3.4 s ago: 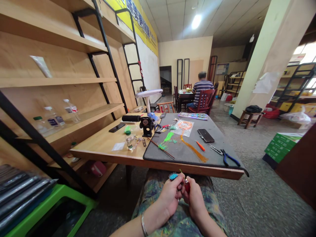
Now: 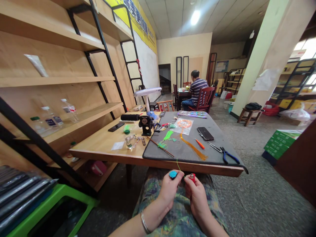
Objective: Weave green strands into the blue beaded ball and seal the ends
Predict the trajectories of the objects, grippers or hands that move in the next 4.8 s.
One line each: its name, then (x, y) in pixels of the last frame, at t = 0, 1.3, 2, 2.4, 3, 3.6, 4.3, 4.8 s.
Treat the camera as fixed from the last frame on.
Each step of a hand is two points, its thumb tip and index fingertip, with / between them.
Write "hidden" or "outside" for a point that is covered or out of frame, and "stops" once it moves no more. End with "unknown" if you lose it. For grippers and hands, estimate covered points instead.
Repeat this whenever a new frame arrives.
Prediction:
blue beaded ball: (173, 174) (163, 161) (164, 151) (172, 143) stops
red lighter: (193, 179) (214, 154) stops
thin green strand: (178, 165) (167, 153) (168, 145) (174, 140) stops
left hand: (184, 172)/(182, 176) (171, 156)/(170, 161) (171, 146)/(171, 152) (178, 141)/(178, 146) stops
right hand: (185, 176)/(187, 181) (185, 161)/(179, 160) (182, 151)/(182, 155) (181, 144)/(182, 151) (178, 144)/(178, 150) stops

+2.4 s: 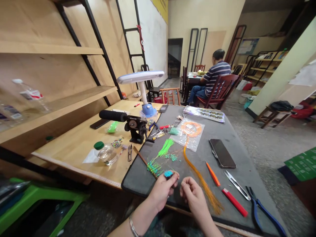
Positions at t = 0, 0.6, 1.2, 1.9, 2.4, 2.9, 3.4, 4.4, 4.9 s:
right hand: (182, 180)/(183, 188) (177, 177)/(177, 184) stops

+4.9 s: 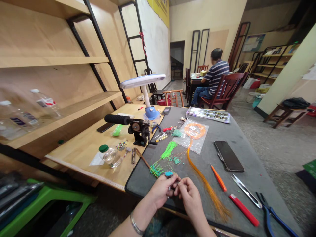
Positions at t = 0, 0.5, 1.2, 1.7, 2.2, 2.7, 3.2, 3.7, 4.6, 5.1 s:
blue beaded ball: (169, 174) (169, 174) (168, 172) (169, 171) (169, 168) (169, 165) (172, 165) (173, 166) (175, 165) (178, 169)
left hand: (179, 175)/(178, 180) (179, 175)/(178, 181) (177, 171)/(177, 175) (179, 170)/(177, 175) (178, 167)/(176, 171) (178, 165)/(177, 168) (180, 165)/(179, 168) (182, 165)/(181, 168) (182, 164)/(181, 168) (180, 170)/(182, 172)
right hand: (178, 180)/(179, 188) (178, 180)/(179, 188) (179, 180)/(178, 179) (177, 180)/(178, 178) (176, 179)/(178, 176) (179, 175)/(179, 176) (180, 173)/(180, 176) (180, 172)/(180, 173) (182, 171)/(182, 174) (187, 163)/(185, 163)

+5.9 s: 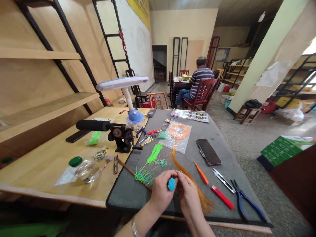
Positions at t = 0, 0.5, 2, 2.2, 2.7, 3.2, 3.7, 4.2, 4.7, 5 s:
red lighter: (222, 197) (222, 197) (216, 191) (220, 186) (193, 195) (193, 195) (192, 195) (189, 192) (189, 192) (194, 193)
thin green strand: (174, 172) (177, 181) (178, 178) (179, 178) (179, 180) (180, 180) (180, 180) (182, 183) stops
left hand: (176, 178)/(178, 178) (174, 181)/(175, 182) (174, 180)/(175, 182) (175, 180)/(175, 182) (176, 182)/(177, 183) (176, 183)/(177, 184) (176, 183)/(176, 184) (178, 184)/(179, 186) stops
right hand: (180, 174)/(176, 172) (181, 182)/(182, 171) (219, 193)/(216, 190) (217, 191)/(215, 189) (185, 191)/(185, 178) (185, 192)/(184, 179) (184, 192)/(184, 180) (189, 177)/(182, 195) (188, 178)/(184, 195) (195, 178)/(188, 193)

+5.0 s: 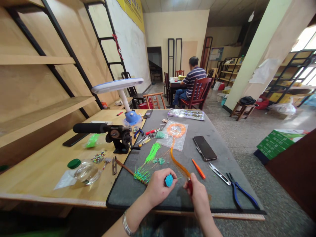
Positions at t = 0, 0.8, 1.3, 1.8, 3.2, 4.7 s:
blue beaded ball: (169, 180) (165, 174) (166, 175) (168, 170) (169, 174) (167, 171)
red lighter: (190, 186) (205, 186) (215, 186) stops
left hand: (176, 180)/(177, 181) (177, 177)/(176, 179) (179, 178)/(177, 180) (172, 178)/(174, 175) (178, 178)/(175, 179) (175, 172)/(172, 182)
right hand: (192, 173)/(185, 188) (198, 181)/(199, 176) (181, 175)/(179, 175) (182, 172)/(181, 174) (176, 171)/(178, 177) (175, 175)/(176, 171)

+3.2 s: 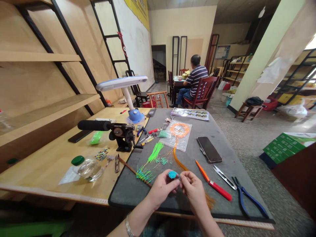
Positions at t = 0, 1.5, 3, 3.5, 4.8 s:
blue beaded ball: (172, 175) (170, 172) (156, 155) (166, 167) (162, 156)
thin green strand: (180, 178) (177, 179) (176, 179) (177, 173) (173, 165)
left hand: (182, 180)/(178, 180) (178, 174)/(175, 183) (166, 156)/(166, 157) (179, 170)/(176, 174) (173, 155)/(171, 159)
right hand: (179, 173)/(180, 178) (179, 177)/(179, 172) (178, 180)/(178, 190) (177, 173)/(173, 177) (176, 169)/(174, 167)

